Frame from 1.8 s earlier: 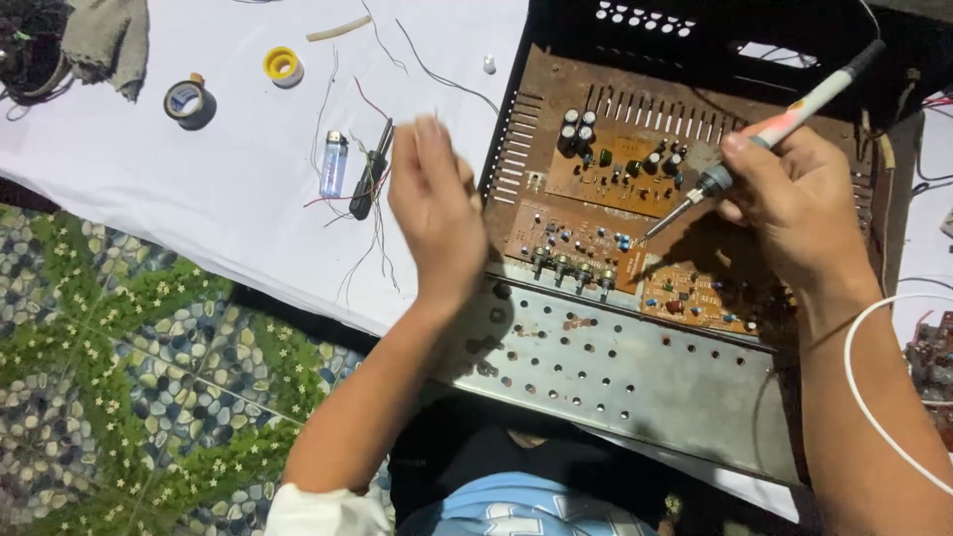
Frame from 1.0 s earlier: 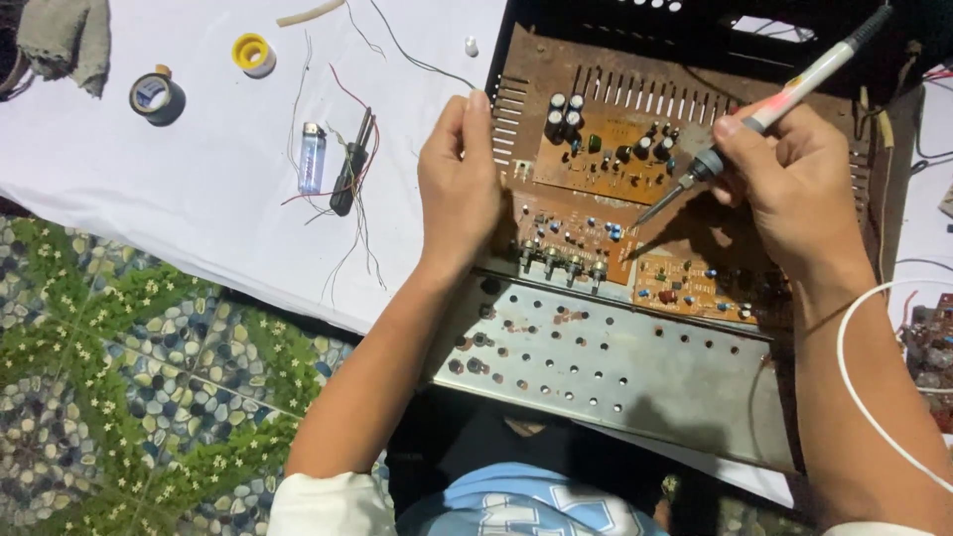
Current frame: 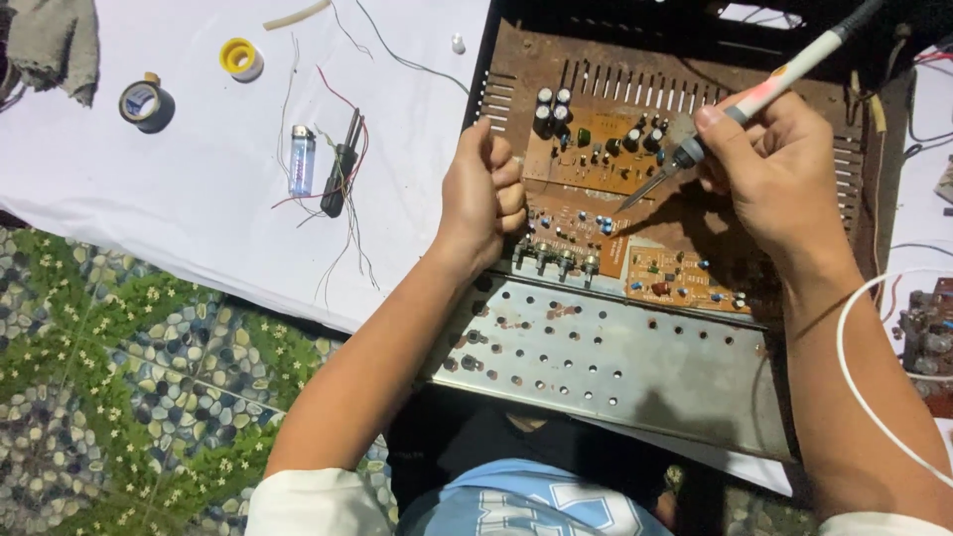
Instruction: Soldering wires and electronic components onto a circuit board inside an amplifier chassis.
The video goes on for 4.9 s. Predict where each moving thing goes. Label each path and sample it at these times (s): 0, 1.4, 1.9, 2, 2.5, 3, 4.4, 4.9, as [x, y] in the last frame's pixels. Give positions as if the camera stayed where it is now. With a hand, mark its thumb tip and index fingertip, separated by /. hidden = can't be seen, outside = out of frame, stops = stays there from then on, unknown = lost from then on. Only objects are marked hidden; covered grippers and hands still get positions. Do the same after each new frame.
thin brown wire: [345, 31] [345, 31] [345, 31] [345, 31] [345, 31] [345, 31] [345, 31] outside
thin greenish wire: hidden [558, 192] [564, 191] [564, 195] [400, 130] hidden hidden hidden
left hand: [478, 122]/[486, 165] [513, 207]/[519, 218] [520, 228]/[511, 244] [518, 231]/[505, 254] [381, 188]/[373, 184] [354, 172]/[283, 174] [349, 53]/[350, 59] [346, 31]/[355, 40]
right hand: [707, 118]/[712, 118] [697, 120]/[696, 119] [708, 107]/[714, 111] [709, 107]/[713, 108] [718, 104]/[724, 107] [728, 95]/[732, 100] [732, 91]/[734, 94] [740, 93]/[739, 96]

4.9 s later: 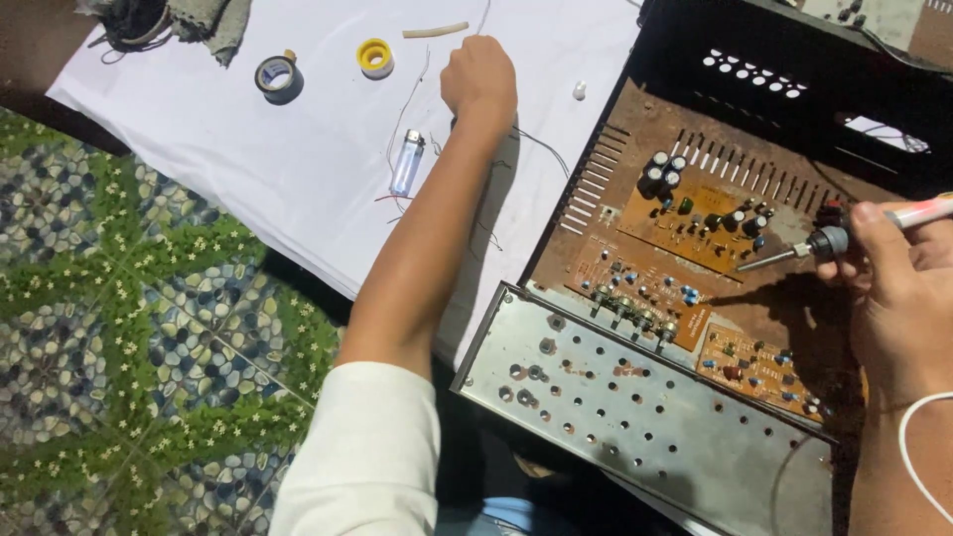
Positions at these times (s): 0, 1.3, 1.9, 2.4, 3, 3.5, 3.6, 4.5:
white soldering iron: [882, 223] [893, 227] [891, 224] [895, 230] [896, 223] [900, 234] [903, 232] [899, 222]
thin brown wire: [482, 22] outside outside [517, 14] [517, 20] [517, 25] [513, 25] [642, 45]
left hand: [486, 63]/[489, 73] outside/[477, 3] [464, 23]/[469, 37] [502, 10]/[496, 31] [511, 31]/[508, 33] [541, 47]/[494, 59] [531, 81]/[497, 73] [594, 12]/[618, 44]

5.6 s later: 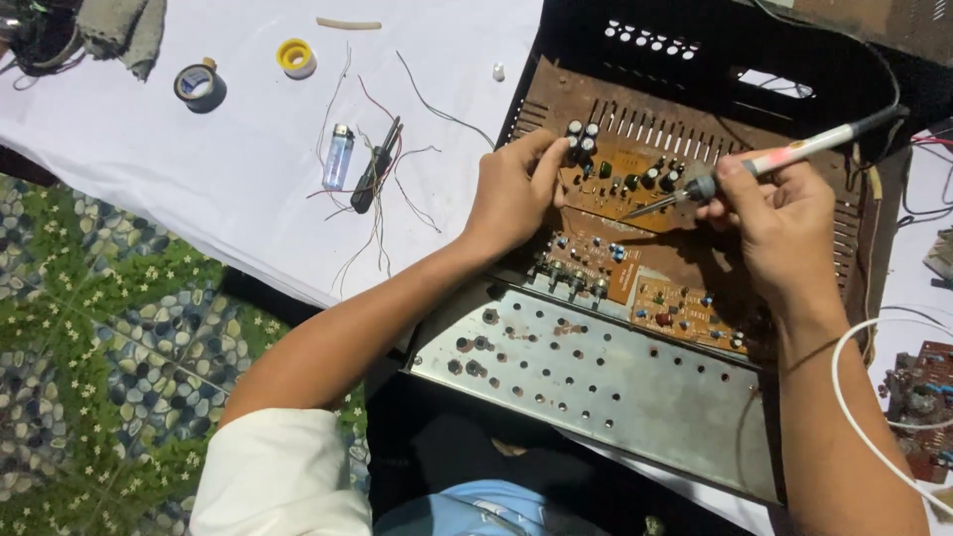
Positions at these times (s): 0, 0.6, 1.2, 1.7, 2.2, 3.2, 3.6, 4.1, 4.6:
white soldering iron: [759, 165] [741, 169] [731, 174] stops
left hand: [565, 150]/[574, 163] [567, 152]/[576, 173] [575, 161]/[585, 178] [573, 166]/[583, 188] [570, 167]/[579, 181] [575, 168]/[583, 189] [575, 168]/[584, 185] [574, 169]/[580, 189] [572, 164]/[582, 180]
right hand: [727, 171]/[728, 165] [716, 171]/[713, 172] [711, 173]/[701, 175] stops

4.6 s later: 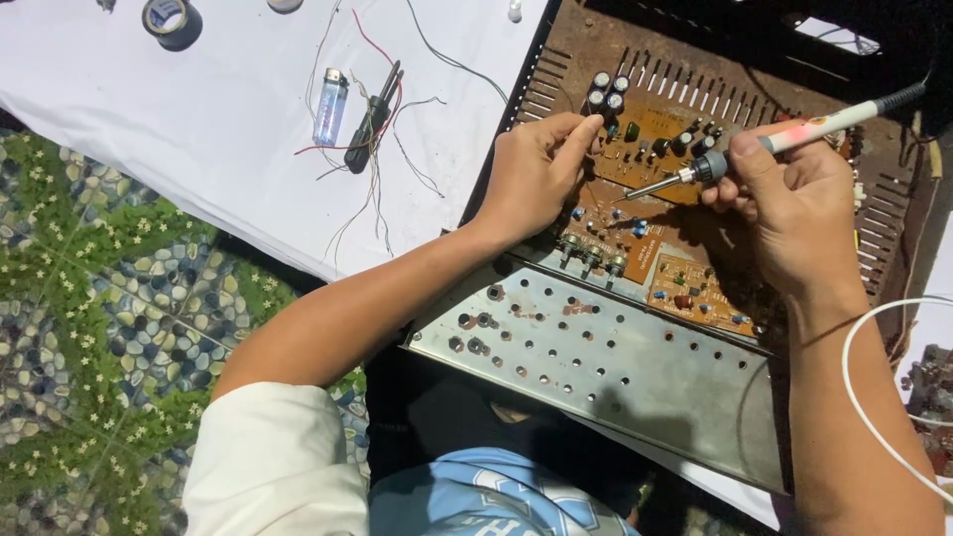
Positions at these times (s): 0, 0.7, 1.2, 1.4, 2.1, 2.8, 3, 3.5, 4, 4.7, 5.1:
white soldering iron: [767, 146] [768, 143] [769, 140] [768, 141] [789, 129] outside [555, 18] [466, 51] [465, 57] [412, 118] [412, 118]
thin brown wire: [593, 177] [591, 174] [592, 173] [591, 174] [569, 167] [429, 176] [395, 215] [353, 248] [328, 243] [357, 228] [370, 257]
left hand: [594, 127]/[604, 145] [594, 126]/[603, 144] [595, 123]/[603, 149] [593, 125]/[601, 150] [576, 115]/[587, 140] [430, 189]/[459, 207] [389, 220]/[419, 236] [346, 251]/[382, 264] [326, 251]/[361, 264] [379, 244]/[391, 235] [396, 271]/[407, 262]
right hand: [742, 144]/[735, 144] [746, 139]/[738, 143] [750, 133]/[741, 138] [748, 136]/[738, 141] [774, 125]/[752, 132] [663, 5]/outside [561, 11]/[577, 17] [470, 49]/[484, 50] [461, 44]/[475, 52] [476, 291]/[465, 277] [477, 341]/[462, 316]

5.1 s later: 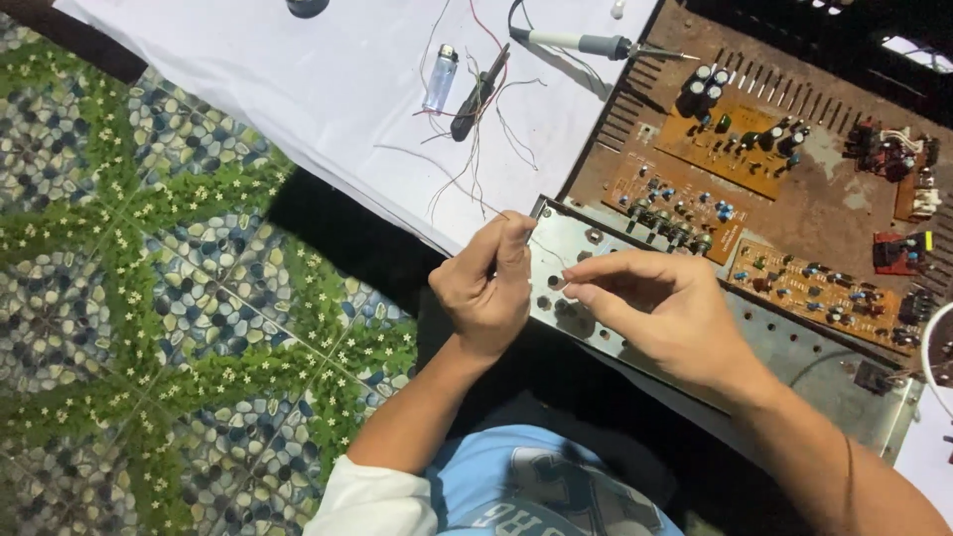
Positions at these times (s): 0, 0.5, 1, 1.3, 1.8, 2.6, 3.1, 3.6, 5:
thin brown wire: [491, 210] [554, 313] [503, 285] [478, 271] [443, 252] [462, 265] [472, 270] [468, 260] [492, 265]
left hand: [519, 225]/[526, 219] [533, 278]/[568, 313] [493, 419]/[510, 412] [254, 326]/[284, 330] [444, 266]/[477, 277] [460, 275]/[492, 288] [473, 280]/[502, 295] [468, 271]/[499, 288] [491, 275]/[519, 293]
right hand: [584, 304]/[567, 280] [583, 320]/[596, 320] [576, 391]/[588, 396] [594, 411]/[606, 406] [535, 366]/[541, 331] [549, 326]/[557, 319] [545, 323]/[541, 320] [544, 326]/[539, 323] [573, 330]/[564, 329]

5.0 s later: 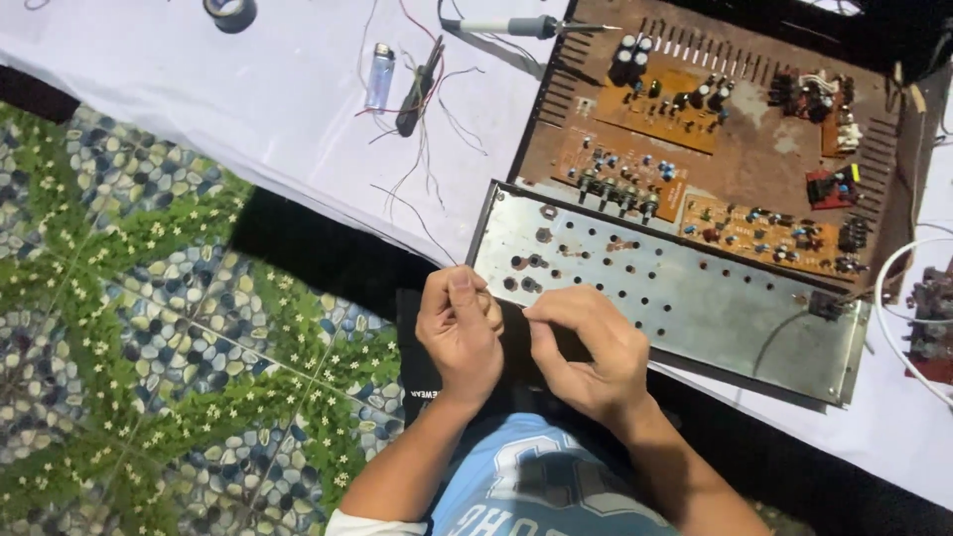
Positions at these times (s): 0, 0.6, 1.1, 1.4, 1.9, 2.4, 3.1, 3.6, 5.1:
thin brown wire: [454, 265] [475, 272] [475, 277] [487, 286] [479, 296] [473, 300] [472, 303] [467, 301] [462, 303]
connector board with jacks and wires: [816, 101] [816, 101] [816, 101] [816, 101] [816, 101] [816, 101] [801, 102] [806, 84] [794, 95]
small red circuit board: [834, 186] [834, 186] [834, 186] [834, 186] [834, 186] [817, 190] [805, 181] stops
left hand: [455, 274]/[484, 288] [467, 271]/[498, 285] [486, 282]/[499, 295] [502, 294]/[513, 307] [455, 284]/[469, 297] [445, 284]/[459, 301] [438, 285]/[454, 302] [435, 285]/[451, 301] [429, 288]/[445, 303]
right hand: [535, 312]/[526, 312] [584, 306]/[576, 307] [612, 347]/[609, 332] [575, 347]/[574, 329] [755, 287]/[770, 247] [826, 197]/[834, 156] [785, 133]/[844, 90] [783, 107]/[838, 61] [793, 115]/[792, 69]

